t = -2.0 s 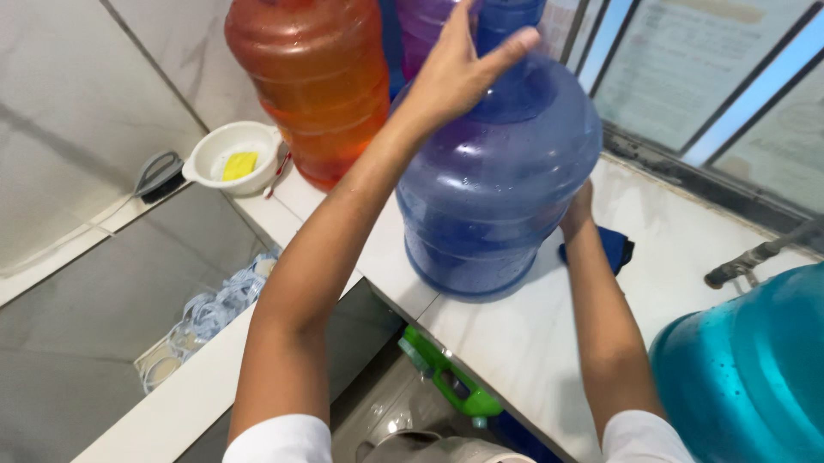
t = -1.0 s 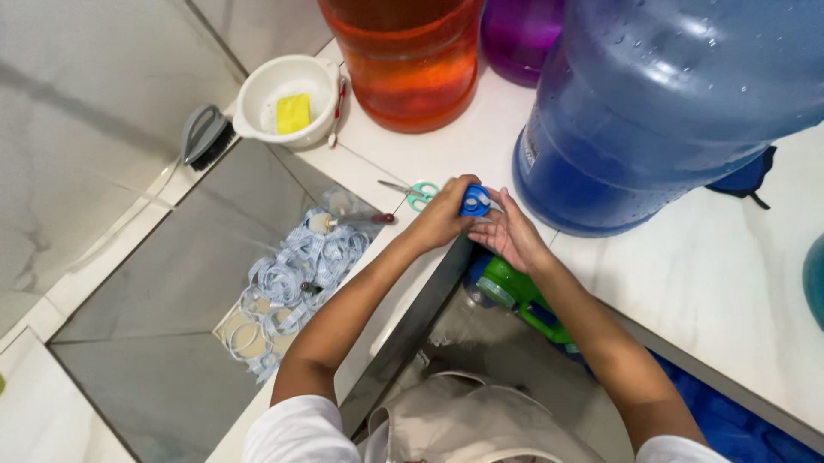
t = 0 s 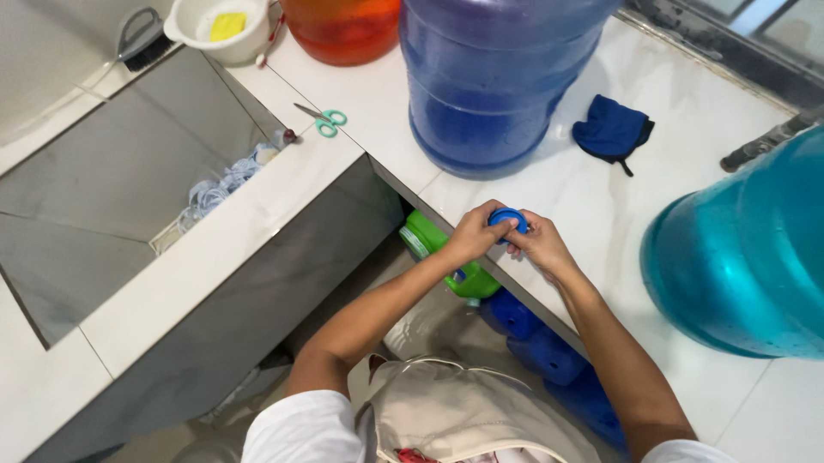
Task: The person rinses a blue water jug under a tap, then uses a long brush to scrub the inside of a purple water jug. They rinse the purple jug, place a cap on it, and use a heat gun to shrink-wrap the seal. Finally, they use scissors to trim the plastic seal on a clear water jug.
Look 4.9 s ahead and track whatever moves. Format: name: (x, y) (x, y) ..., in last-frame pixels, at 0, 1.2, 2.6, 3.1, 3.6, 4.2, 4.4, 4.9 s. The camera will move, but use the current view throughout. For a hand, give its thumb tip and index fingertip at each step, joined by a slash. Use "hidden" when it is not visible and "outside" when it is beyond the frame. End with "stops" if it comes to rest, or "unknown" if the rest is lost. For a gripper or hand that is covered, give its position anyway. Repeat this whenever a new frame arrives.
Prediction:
clear water jug: hidden outside outside outside outside (154, 168) (148, 165) (167, 169)
blue jug cap with center hole: hidden outside outside outside outside (93, 102) (103, 110) (156, 133)
left hand: (513, 222)/(508, 216) outside outside outside unknown
right hand: (503, 230)/(502, 226) (171, 454)/(162, 451) (73, 427)/(30, 432) (45, 372)/(42, 371) (39, 43)/(39, 52) (47, 45)/(51, 65) (79, 68)/(85, 83) (337, 131)/(345, 114)

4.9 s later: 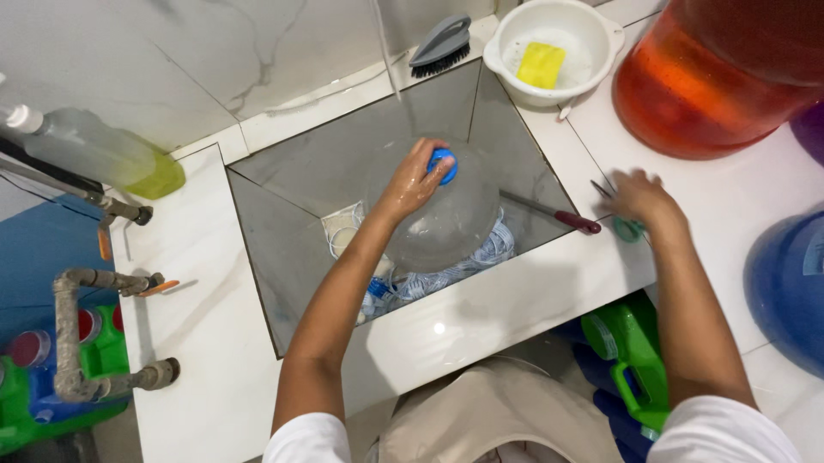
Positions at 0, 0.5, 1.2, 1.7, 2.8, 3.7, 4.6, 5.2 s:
clear water jug: (438, 208) (455, 222) (458, 223) (449, 224) (445, 213) (473, 192) stops
blue jug cap with center hole: (442, 166) (479, 186) (476, 202) (478, 193) (626, 164) (626, 164) (680, 310) outside
mint-handled scissors: (622, 219) (539, 209) (522, 234) (522, 223) (520, 219) (704, 261) outside outside
left hand: (450, 163)/(444, 146) (475, 159)/(486, 168) (479, 163)/(479, 170) (483, 154)/(489, 163) (429, 161)/(426, 137) (567, 166)/(569, 139) (715, 296)/(696, 297) outside
right hand: (595, 200)/(608, 181) (542, 196)/(538, 183) (484, 168)/(489, 200) (479, 162)/(502, 196) (509, 228)/(512, 192) (658, 269)/(653, 262) (665, 446)/(664, 445) outside

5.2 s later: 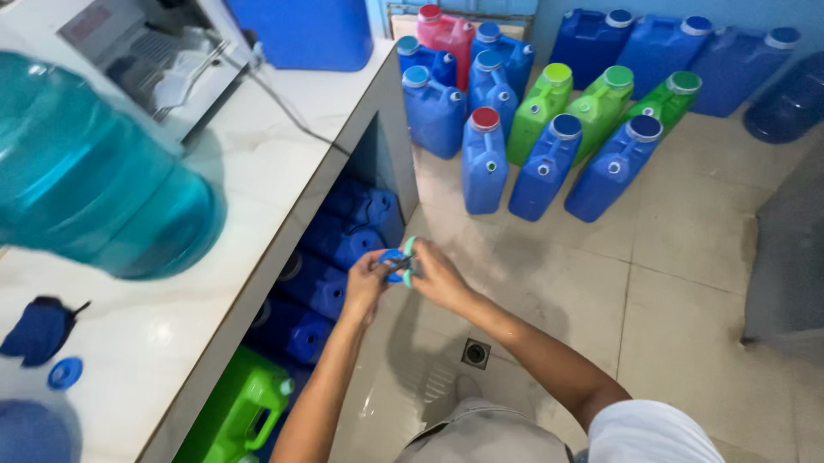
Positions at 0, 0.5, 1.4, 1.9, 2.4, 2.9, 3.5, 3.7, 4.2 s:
blue jug cap with center hole: (393, 266) (403, 220) (179, 396) outside outside outside outside outside outside
mint-handled scissors: (406, 262) (419, 212) (257, 357) outside outside outside outside outside outside
left hand: (387, 262)/(391, 256) (401, 217)/(399, 213) (139, 416)/(163, 384) outside outside outside outside outside outside
right hand: (400, 277)/(403, 252) (408, 220)/(412, 202) (268, 368)/(270, 344) outside/(218, 448) outside outside outside outside outside

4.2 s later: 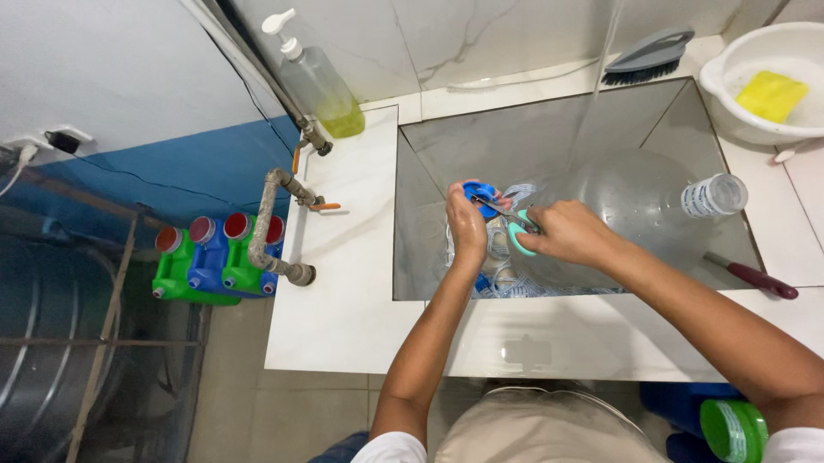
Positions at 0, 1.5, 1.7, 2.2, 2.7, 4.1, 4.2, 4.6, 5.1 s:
blue jug cap with center hole: (480, 199) (462, 208) (463, 205) (462, 208) (457, 215) (463, 217) (464, 214) (463, 216) (455, 200)
mint-handled scissors: (514, 224) (496, 228) (499, 229) (493, 231) (487, 235) (492, 241) (489, 242) (487, 242) (510, 245)
left hand: (456, 186)/(477, 182) (442, 182)/(468, 200) (439, 175)/(470, 195) (431, 185)/(462, 191) (424, 191)/(458, 205) (441, 194)/(463, 209) (442, 193)/(459, 208) (442, 194)/(460, 215) (451, 177)/(462, 188)
right hand: (521, 237)/(537, 228) (506, 243)/(521, 235) (504, 243)/(521, 239) (500, 243)/(512, 238) (495, 248)/(511, 239) (484, 254)/(509, 260) (485, 253)/(512, 252) (490, 252)/(501, 251) (501, 265)/(533, 274)

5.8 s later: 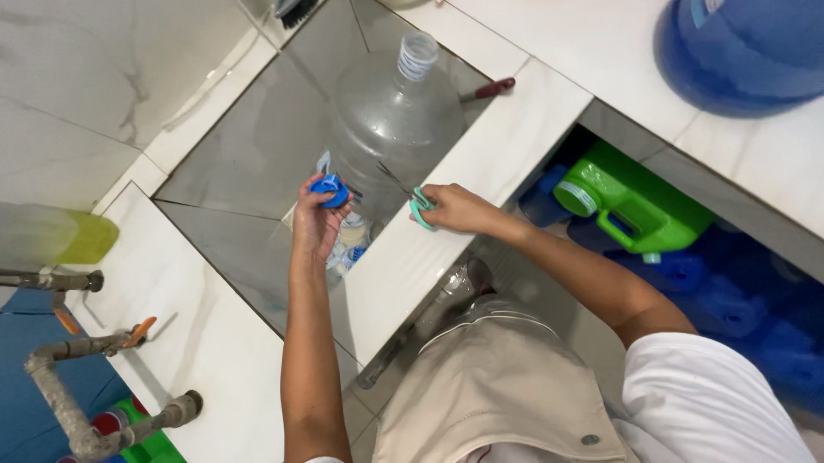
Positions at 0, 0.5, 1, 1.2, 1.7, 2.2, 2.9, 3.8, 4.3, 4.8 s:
blue jug cap with center hole: (330, 192) (461, 218) outside outside outside outside outside outside outside (679, 350)
mint-handled scissors: (413, 198) (476, 195) outside outside outside outside outside outside outside (707, 289)
left hand: (326, 188)/(323, 172) (470, 218)/(466, 199) outside outside outside outside outside outside outside (635, 308)/(640, 300)
right hand: (412, 215)/(423, 209) (472, 214)/(474, 201) outside outside outside outside outside outside outside (707, 309)/(697, 292)

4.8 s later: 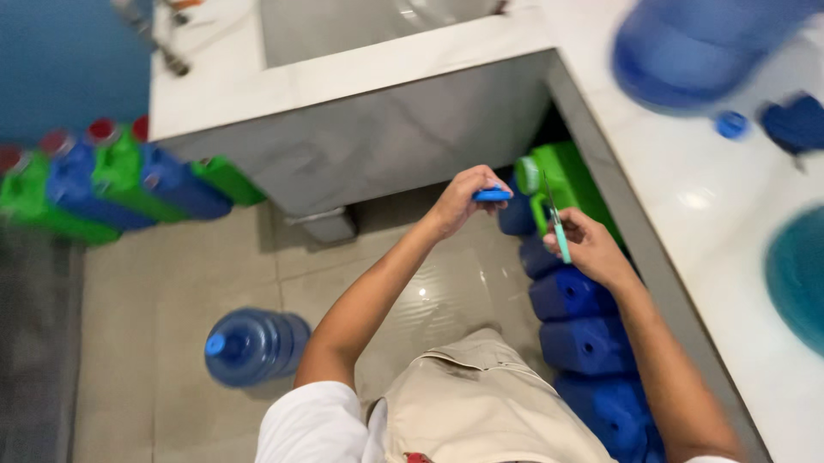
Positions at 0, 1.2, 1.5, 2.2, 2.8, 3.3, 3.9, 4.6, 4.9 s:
blue jug cap with center hole: (492, 195) (300, 70) (302, 33) (326, 2) (337, 3) (384, 4) (410, 7) (426, 45) (420, 31)
mint-handled scissors: (558, 228) (394, 102) (388, 92) (382, 68) (377, 36) (410, 28) (435, 31) (454, 79) (445, 71)
left hand: (491, 183)/(500, 186) (299, 79)/(299, 75) (292, 38)/(304, 37) (336, 23)/(340, 13) (339, 23)/(338, 10) (389, 40)/(389, 24) (420, 43)/(418, 29) (431, 59)/(429, 47) (429, 47)/(434, 52)
right hand: (548, 242)/(550, 230) (403, 109)/(403, 109) (395, 97)/(399, 97) (378, 74)/(379, 72) (363, 31)/(373, 31) (402, 36)/(414, 28) (423, 40)/(436, 30) (441, 70)/(452, 72) (431, 74)/(454, 87)

